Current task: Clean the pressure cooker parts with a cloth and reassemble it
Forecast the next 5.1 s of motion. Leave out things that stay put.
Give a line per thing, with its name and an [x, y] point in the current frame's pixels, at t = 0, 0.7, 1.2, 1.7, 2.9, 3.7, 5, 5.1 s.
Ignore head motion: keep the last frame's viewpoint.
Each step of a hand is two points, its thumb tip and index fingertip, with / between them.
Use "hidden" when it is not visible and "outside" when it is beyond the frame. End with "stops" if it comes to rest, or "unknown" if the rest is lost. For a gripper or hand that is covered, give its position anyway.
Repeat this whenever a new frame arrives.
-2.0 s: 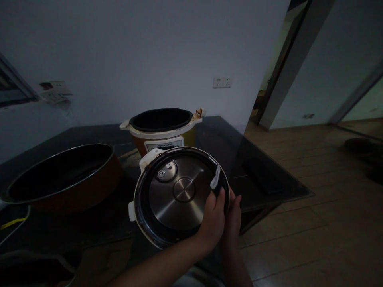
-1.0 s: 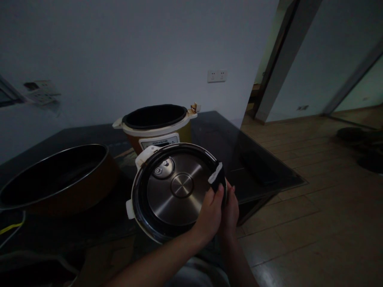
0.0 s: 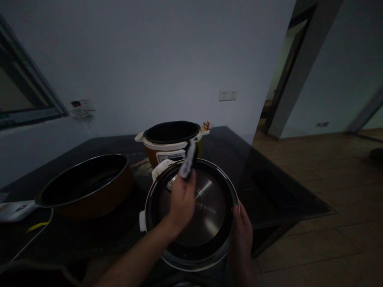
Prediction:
black cloth with grey edge: [189, 160] [198, 174] [172, 183] [179, 180] [164, 171] [165, 169] [153, 204] [157, 198]
left hand: [195, 169]/[201, 154] [191, 178]/[202, 176] [160, 191]/[171, 185] [176, 185]/[188, 176] [162, 182]/[173, 179] [155, 177]/[168, 165] [142, 229]/[159, 195] [147, 218]/[163, 189]

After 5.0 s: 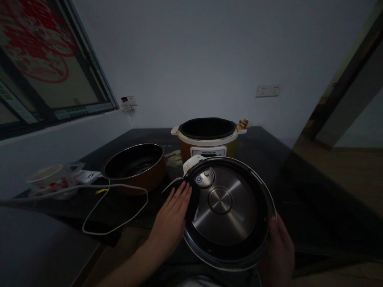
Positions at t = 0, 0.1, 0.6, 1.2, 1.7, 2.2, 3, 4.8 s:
round pressure cooker lid: [226, 211] [227, 212] [226, 211] [227, 212] [226, 212] [227, 212] [223, 210] [272, 204]
black cloth with grey edge: [186, 195] [190, 190] [183, 204] [183, 205] [186, 215] [189, 219] [230, 262] [172, 206]
left hand: [175, 215]/[192, 188] [180, 206]/[195, 183] [174, 220]/[193, 200] [173, 227]/[193, 199] [174, 240]/[194, 210] [177, 246]/[195, 212] outside/[250, 270] [183, 201]/[176, 206]

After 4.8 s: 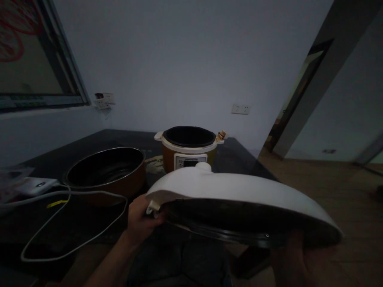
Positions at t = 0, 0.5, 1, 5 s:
round pressure cooker lid: [242, 203] [235, 214] [227, 223] [217, 200]
black cloth with grey edge: [154, 214] hidden hidden [163, 172]

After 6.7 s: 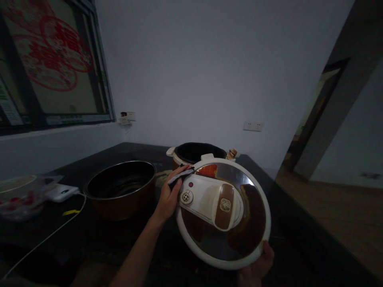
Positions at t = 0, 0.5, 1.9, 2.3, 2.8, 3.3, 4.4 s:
round pressure cooker lid: [223, 212] [220, 211] [217, 210] [217, 208] [219, 208] [215, 209] [214, 208]
black cloth with grey edge: [180, 176] [183, 175] [208, 167] [218, 159] [214, 179] [209, 179] [201, 142]
left hand: [182, 178]/[188, 167] [185, 178]/[191, 167] [205, 179]/[218, 170] [219, 164]/[227, 157] [210, 187]/[215, 170] [199, 183]/[214, 168] [205, 135]/[206, 138]
right hand: [262, 236]/[253, 218] [256, 231]/[248, 217] [254, 228]/[246, 217] stops

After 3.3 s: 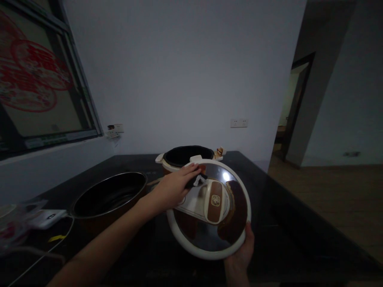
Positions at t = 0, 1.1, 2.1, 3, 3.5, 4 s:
black cloth with grey edge: [196, 179] [186, 146] [204, 157] [215, 164] [238, 175] [244, 197]
left hand: [187, 185]/[200, 168] [189, 138]/[190, 141] [201, 161]/[209, 157] [210, 177]/[219, 165] [240, 181]/[241, 178] [243, 203]/[247, 201]

